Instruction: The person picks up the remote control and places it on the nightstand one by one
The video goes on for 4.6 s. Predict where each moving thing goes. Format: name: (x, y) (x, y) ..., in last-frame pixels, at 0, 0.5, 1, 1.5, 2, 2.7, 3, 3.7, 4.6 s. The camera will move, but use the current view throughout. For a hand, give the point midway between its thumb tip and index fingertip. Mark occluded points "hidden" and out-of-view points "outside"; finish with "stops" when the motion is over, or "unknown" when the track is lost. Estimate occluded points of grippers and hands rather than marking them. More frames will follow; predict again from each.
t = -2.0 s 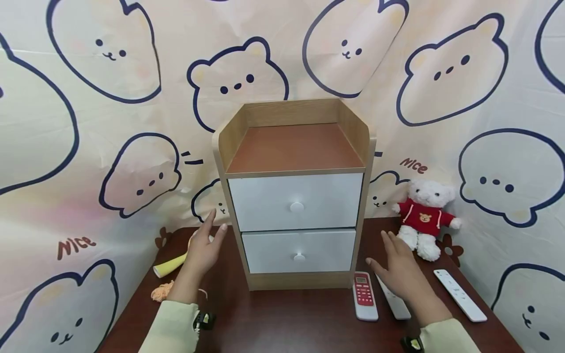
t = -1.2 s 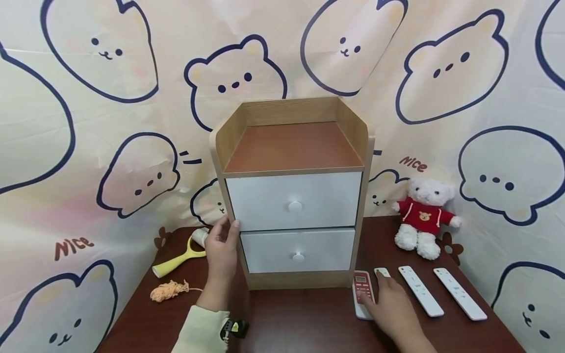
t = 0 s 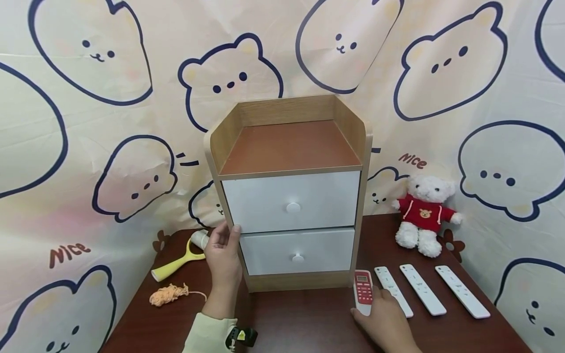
red and white remote control: (363, 292) (363, 290) (367, 289) (379, 268) (333, 230) (259, 143) (246, 135) (236, 147) (241, 151)
right hand: (359, 299) (360, 305) (365, 302) (376, 281) (332, 242) (259, 162) (244, 148) (231, 155) (324, 243)

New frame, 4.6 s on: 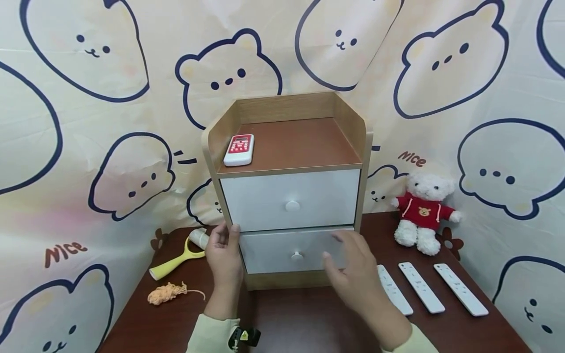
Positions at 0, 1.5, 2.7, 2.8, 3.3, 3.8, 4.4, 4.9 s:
slim white remote control: (394, 290) (387, 286) (362, 216) (345, 200) (279, 142) (265, 137) (264, 141) (269, 144)
right hand: (323, 242) (390, 301) (368, 233) (351, 218) (280, 153) (263, 151) (261, 153) (318, 224)

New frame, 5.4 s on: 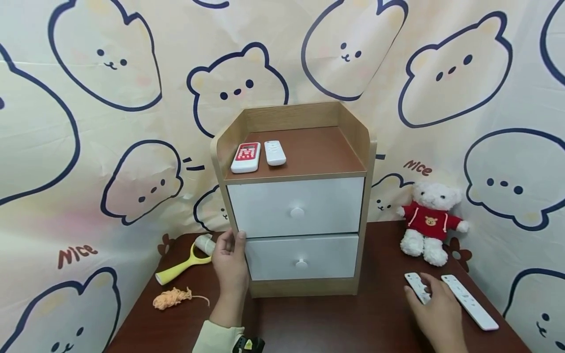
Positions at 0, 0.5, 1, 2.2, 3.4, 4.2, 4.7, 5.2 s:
slim white remote control: (418, 288) (423, 293) (421, 293) (359, 206) (293, 146) (299, 150) stops
right hand: (408, 282) (428, 307) (422, 310) (365, 218) (294, 159) (304, 149) (352, 261) (443, 293)

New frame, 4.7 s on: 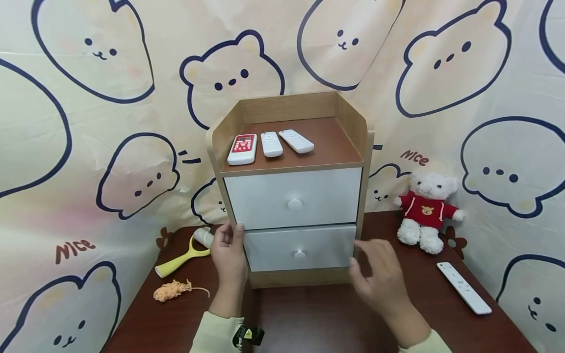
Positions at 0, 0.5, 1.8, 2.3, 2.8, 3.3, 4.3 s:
slim white remote control: (463, 287) (463, 287) hidden (444, 256) (414, 173) (327, 125) (324, 140)
right hand: (350, 250) (438, 280) unknown

